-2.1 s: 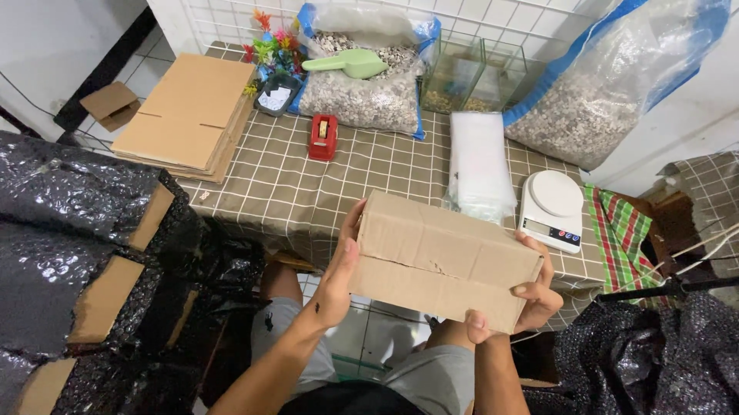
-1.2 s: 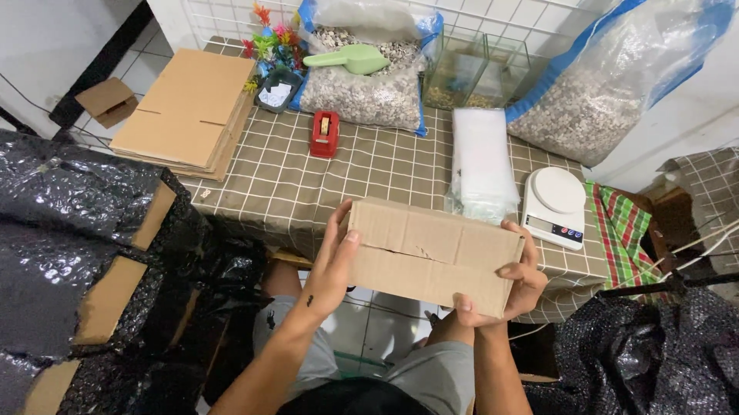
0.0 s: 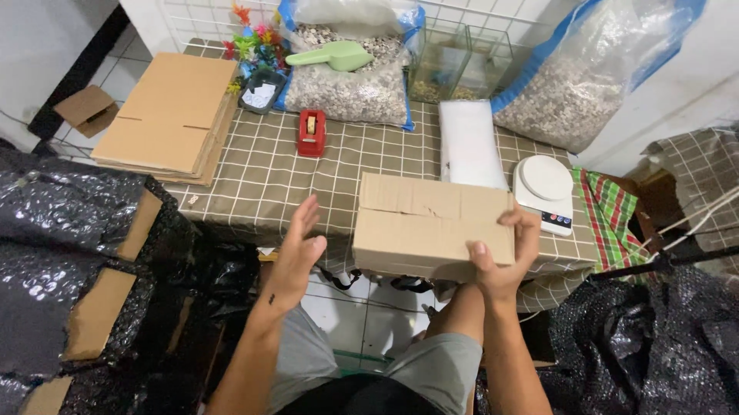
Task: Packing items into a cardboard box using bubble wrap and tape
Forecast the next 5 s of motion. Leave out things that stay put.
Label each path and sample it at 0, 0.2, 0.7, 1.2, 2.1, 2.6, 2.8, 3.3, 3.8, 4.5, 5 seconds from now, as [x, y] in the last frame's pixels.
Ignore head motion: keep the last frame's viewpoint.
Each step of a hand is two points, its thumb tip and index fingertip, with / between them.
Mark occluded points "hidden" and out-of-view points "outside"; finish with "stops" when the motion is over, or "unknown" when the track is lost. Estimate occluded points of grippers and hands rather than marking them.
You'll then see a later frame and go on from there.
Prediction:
small brown cardboard box: [433, 225] [440, 244] [397, 305] [388, 303] [340, 279] [292, 297] [285, 300] [313, 276] [411, 242] [436, 272] [446, 309]
left hand: [325, 235]/[313, 193] [311, 213]/[304, 182] [404, 288]/[413, 215] [385, 275]/[373, 220] [354, 262]/[297, 204] [292, 278]/[248, 233] [285, 281]/[245, 235] [323, 262]/[292, 198] [411, 237]/[347, 210] [394, 254]/[339, 220] [313, 125]/[310, 147]
right hand: [479, 244]/[510, 229] [485, 251]/[507, 222] [433, 283]/[428, 233] [389, 263]/[375, 203] [344, 207]/[332, 195] [315, 126]/[326, 136] [314, 133]/[324, 134] [345, 203]/[338, 173] [399, 313]/[431, 266] [438, 325]/[458, 292] [461, 366]/[474, 322]

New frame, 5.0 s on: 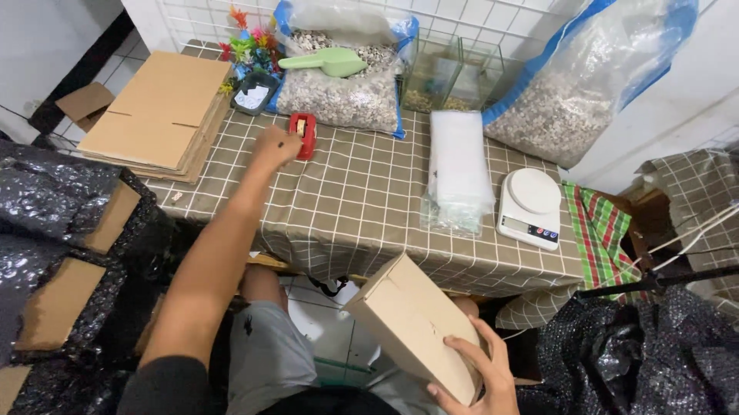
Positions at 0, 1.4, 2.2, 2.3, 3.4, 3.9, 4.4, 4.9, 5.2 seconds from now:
small brown cardboard box: [418, 326] [413, 314] [441, 293] [438, 293] [439, 267] [448, 270] stops
left hand: [297, 134]/[294, 156] [297, 153]/[299, 155] [315, 183]/[317, 179] [325, 206]/[333, 188] [369, 245]/[341, 248] [375, 250]/[349, 250] [362, 252]/[347, 247] [359, 249]/[348, 245] [361, 247]/[352, 242]
right hand: [429, 387]/[446, 341] [427, 378]/[442, 337] [457, 365]/[469, 329] [455, 361]/[466, 326] [435, 331]/[438, 310] [440, 332]/[441, 314] [448, 325]/[451, 307] [446, 329]/[449, 313] [445, 333]/[447, 314]

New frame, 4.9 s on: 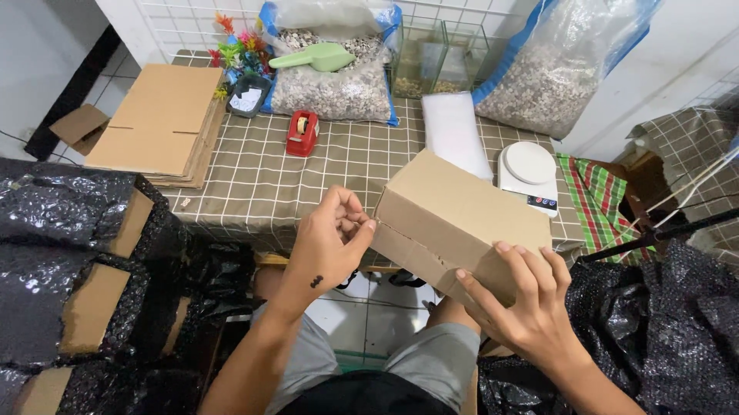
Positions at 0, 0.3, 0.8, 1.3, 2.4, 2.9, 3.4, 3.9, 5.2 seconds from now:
small brown cardboard box: [460, 228] [461, 230] [455, 239] [447, 248] [428, 251] [397, 209] [364, 158] [373, 153] [373, 153]
left hand: [370, 223]/[360, 220] [372, 222]/[363, 218] [377, 218]/[365, 210] [379, 232]/[374, 229] [356, 213]/[373, 215] [343, 215]/[336, 170] [325, 161]/[315, 169] [324, 172]/[306, 165] [322, 128]/[309, 111]
right hand: [460, 290]/[461, 272] [459, 294]/[460, 274] [468, 297]/[469, 274] [466, 316]/[475, 282] [452, 307]/[456, 273] [454, 179]/[442, 197] [412, 159]/[410, 161] [462, 194]/[446, 190] [487, 122]/[484, 119]

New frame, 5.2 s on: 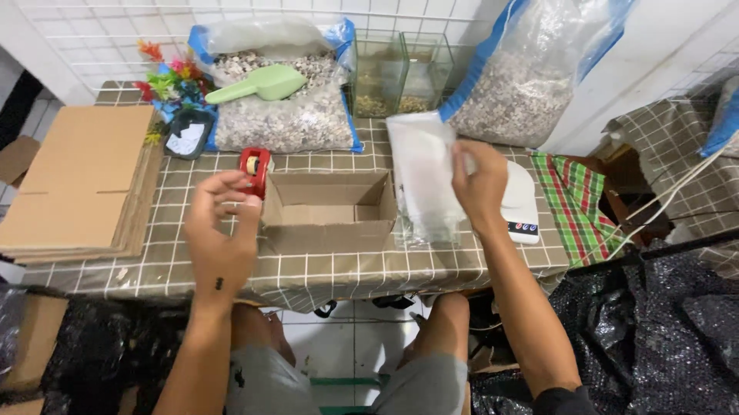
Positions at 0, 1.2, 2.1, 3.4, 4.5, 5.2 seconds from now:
small clear plastic bag: [425, 173] [361, 264] [361, 353] [389, 338] [417, 309] [390, 317]
light green plastic scoop: [266, 83] [266, 83] [266, 83] [266, 83] [273, 82] [281, 88]
left hand: [256, 197]/[238, 175] [258, 249]/[228, 203] [352, 315]/[344, 298] [248, 119]/[230, 98] [243, 83]/[264, 84] [271, 101]/[277, 97]
right hand: [455, 152]/[450, 149] [436, 259]/[442, 274] [360, 328]/[357, 325] [436, 310]/[411, 310] [454, 297]/[431, 291] [421, 294]/[401, 290]

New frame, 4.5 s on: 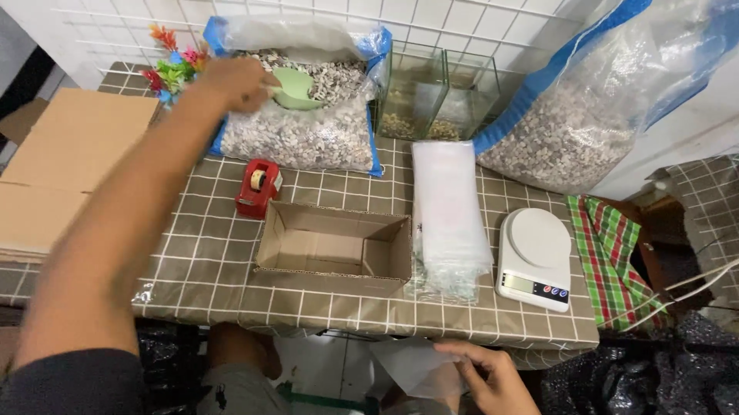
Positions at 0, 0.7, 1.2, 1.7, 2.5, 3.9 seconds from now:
small clear plastic bag: [416, 367] [384, 376] [399, 372] [437, 339] [449, 238] [335, 120]
light green plastic scoop: [292, 88] [298, 93] [298, 88] [281, 80] [268, 90] [217, 68]
left hand: [260, 85]/[283, 87] [288, 106]/[296, 102] [288, 102]/[296, 103] [274, 95]/[278, 94] [248, 86]/[255, 83] [199, 83]/[202, 73]
right hand: [460, 360]/[435, 348] [424, 357]/[402, 346] [438, 362]/[417, 346] [479, 334]/[476, 312] [511, 213]/[495, 195] [360, 96]/[352, 94]

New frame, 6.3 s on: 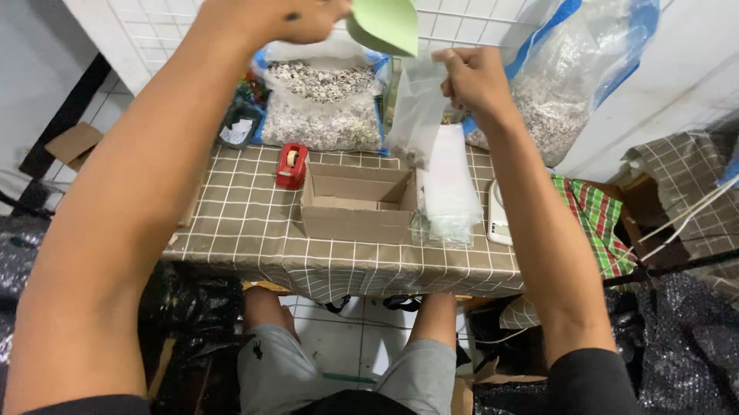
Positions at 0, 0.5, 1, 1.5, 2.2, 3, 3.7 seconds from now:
small clear plastic bag: [416, 113] [524, 111] [572, 152] [562, 166] [566, 171] [569, 151] [566, 148]
light green plastic scoop: [381, 23] [315, 65] [322, 87] stops
left hand: [329, 17]/[328, 26] [297, 81]/[296, 78] [317, 78]/[312, 50] [446, 214]/[457, 204] [537, 194]/[562, 133] [584, 131]/[555, 142] [579, 122]/[551, 130]
right hand: [443, 56]/[432, 57] [564, 48]/[548, 55] [613, 102]/[596, 104] [611, 126]/[611, 119] [529, 237]/[529, 227] [520, 235]/[522, 231] [522, 238]/[525, 233]

